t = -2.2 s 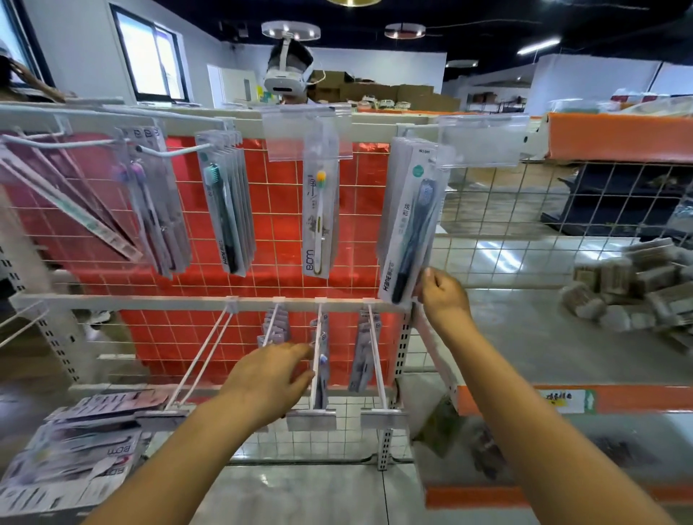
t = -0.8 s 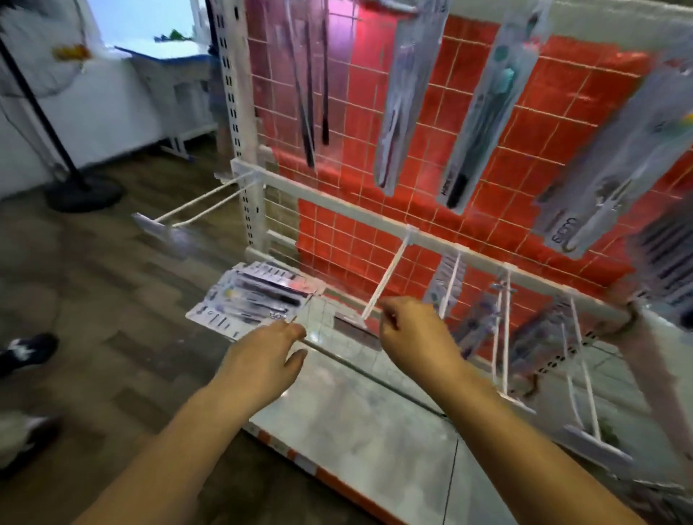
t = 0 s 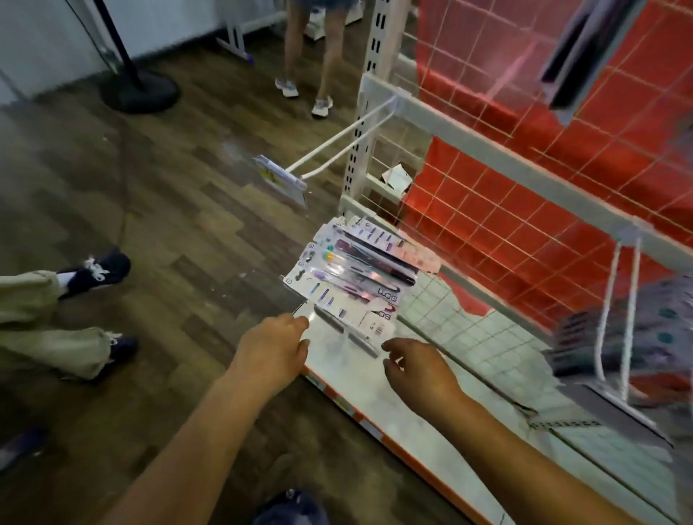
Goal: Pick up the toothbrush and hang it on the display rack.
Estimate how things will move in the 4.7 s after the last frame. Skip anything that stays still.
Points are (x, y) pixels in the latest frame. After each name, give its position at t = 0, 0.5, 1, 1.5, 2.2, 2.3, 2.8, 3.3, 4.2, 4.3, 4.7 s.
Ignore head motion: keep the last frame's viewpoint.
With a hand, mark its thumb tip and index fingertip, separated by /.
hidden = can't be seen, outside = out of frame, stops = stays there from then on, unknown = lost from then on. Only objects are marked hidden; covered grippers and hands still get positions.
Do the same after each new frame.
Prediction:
BOM toothbrush pack, white and yellow-green handle: (338, 305) (338, 305) (331, 300) (328, 300) (316, 283) (308, 291) (282, 287) (273, 294) (274, 300) (274, 302) (291, 320)
BOM toothbrush pack, red handle and purple bristles: (349, 288) (349, 288) (349, 288) (349, 288) (349, 288) (349, 288) (349, 288) (342, 289) (337, 290) (335, 285) (352, 302)
left hand: (310, 331)/(309, 315) (303, 313)/(313, 295) (297, 326)/(302, 314) (290, 327)/(298, 313) (317, 304)/(312, 288) (315, 303)/(311, 283) (296, 297)/(296, 287) (285, 302)/(286, 291) (285, 308)/(286, 298) (286, 311)/(285, 301) (304, 337)/(302, 320)
right hand: (385, 351)/(378, 333) (349, 325)/(348, 300) (336, 324)/(344, 300) (343, 329)/(341, 303) (323, 319)/(331, 286) (314, 320)/(311, 294) (317, 293)/(312, 290) (348, 294)/(354, 283) (341, 296)/(346, 293) (339, 295)/(345, 288) (346, 304)/(359, 287)

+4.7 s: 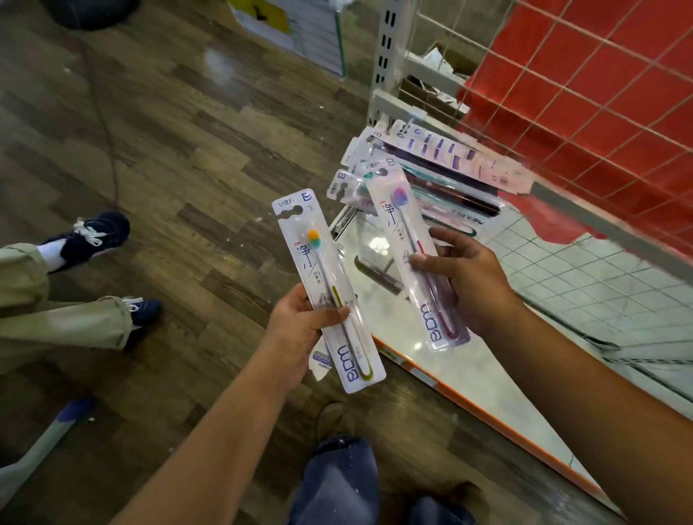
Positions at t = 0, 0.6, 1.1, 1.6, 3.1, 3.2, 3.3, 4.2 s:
BOM toothbrush pack, white and yellow-green handle: (328, 290) (492, 309) hidden hidden hidden hidden hidden hidden
BOM toothbrush pack, red handle and purple bristles: (417, 255) (634, 294) hidden hidden hidden hidden hidden hidden
left hand: (350, 315)/(344, 289) (517, 359)/(524, 299) unknown
right hand: (409, 260)/(422, 230) (591, 368)/(671, 211) unknown

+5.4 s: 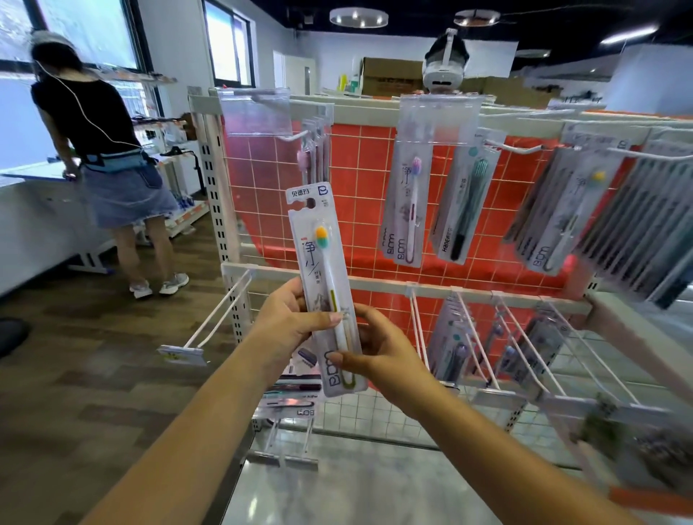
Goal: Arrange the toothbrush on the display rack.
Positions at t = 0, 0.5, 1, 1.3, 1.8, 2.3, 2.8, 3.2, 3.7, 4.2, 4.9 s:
BOM toothbrush pack, white and yellow-green handle: (326, 289) (398, 289) (476, 293) (512, 293) (580, 298) (664, 259) (666, 242) (630, 221) (616, 217) (616, 217) hidden
left hand: (343, 322)/(338, 284) (332, 322)/(339, 299) (375, 330)/(385, 316) (414, 337)/(422, 322) (478, 344)/(482, 327) (511, 352)/(511, 332) (511, 356)/(513, 339) (529, 357)/(530, 340) (534, 367)/(535, 349) (476, 388)/(474, 369) (281, 433)/(282, 415)
right hand: (329, 358)/(333, 308) (393, 351)/(400, 310) (462, 352)/(468, 313) (499, 352)/(501, 314) (559, 359)/(562, 322) (626, 312)/(632, 278) (633, 303)/(654, 252) (615, 266)/(629, 226) (585, 283)/(607, 256) (526, 354)/(513, 341) (313, 414)/(301, 397)

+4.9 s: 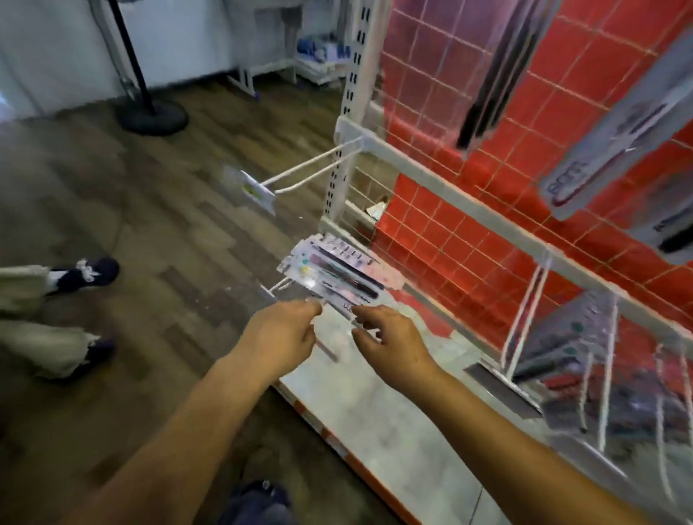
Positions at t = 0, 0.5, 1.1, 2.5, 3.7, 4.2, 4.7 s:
toothbrush pack, pink and black handle: (341, 276) (341, 276) (333, 277) (336, 280) (373, 179) (388, 149) (431, 117)
BOM toothbrush pack, white and dark green handle: (328, 288) (328, 288) (321, 287) (332, 289) (426, 172) (468, 148) (521, 151)
left hand: (313, 320)/(323, 304) (270, 306)/(280, 293) (276, 315)/(285, 305) (286, 309)/(292, 302) (364, 238)/(369, 211) (364, 210)/(372, 185) (391, 171)/(410, 142)
right hand: (352, 324)/(349, 300) (340, 302)/(341, 286) (332, 304)/(349, 273) (332, 313)/(346, 300) (366, 214)/(390, 197) (395, 196)/(415, 186) (441, 189)/(463, 188)

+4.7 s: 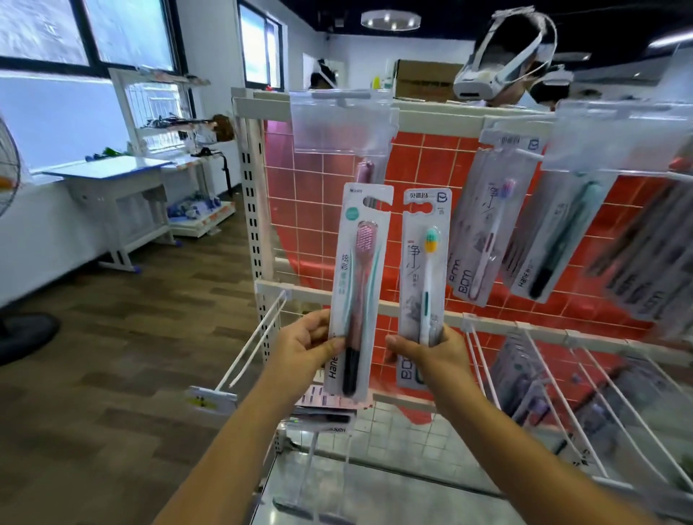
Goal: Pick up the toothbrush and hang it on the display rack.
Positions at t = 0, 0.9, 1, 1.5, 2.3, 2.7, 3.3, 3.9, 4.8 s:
toothbrush pack, pink and black handle: (356, 292) (359, 230) (361, 226) (365, 218) (369, 224) (369, 224) (369, 224) (369, 224) hidden
BOM toothbrush pack, white and dark green handle: (423, 288) (430, 290) (429, 289) (432, 296) (464, 325) (496, 338) (599, 340) outside outside
left hand: (344, 340)/(350, 314) (342, 272)/(343, 244) (346, 266)/(350, 240) (356, 287)/(357, 290) (370, 334)/(368, 309) (410, 346)/(405, 317) (500, 348)/(488, 315) (572, 385)/(558, 358) (650, 440)/(634, 413)
right hand: (387, 336)/(399, 325) (393, 334)/(405, 324) (394, 334)/(404, 325) (395, 341)/(409, 330) (422, 373)/(436, 356) (466, 384)/(467, 364) (571, 386)/(574, 376) (671, 416)/(666, 402) outside

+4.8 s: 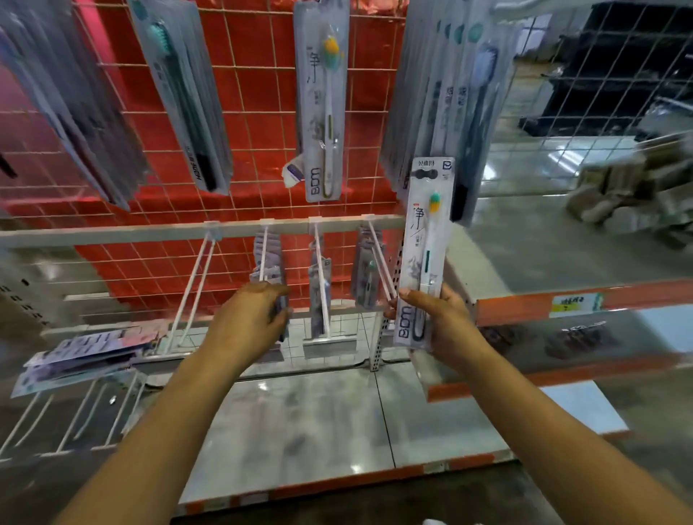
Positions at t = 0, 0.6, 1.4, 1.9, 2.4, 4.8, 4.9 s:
BOM toothbrush pack, white and dark green handle: (423, 254) (433, 308) (389, 475) (435, 457) (432, 391) (379, 293) (372, 289)
left hand: (290, 303)/(292, 282) (336, 335)/(334, 314) (329, 463)/(332, 430) (372, 452)/(371, 425) (386, 411)/(382, 386) (364, 380)/(358, 361) (363, 382)/(358, 363)
right hand: (397, 292)/(398, 279) (406, 348)/(405, 335) (382, 497)/(382, 479) (419, 478)/(417, 461) (413, 421)/(412, 403) (386, 348)/(380, 352) (388, 351)/(381, 358)

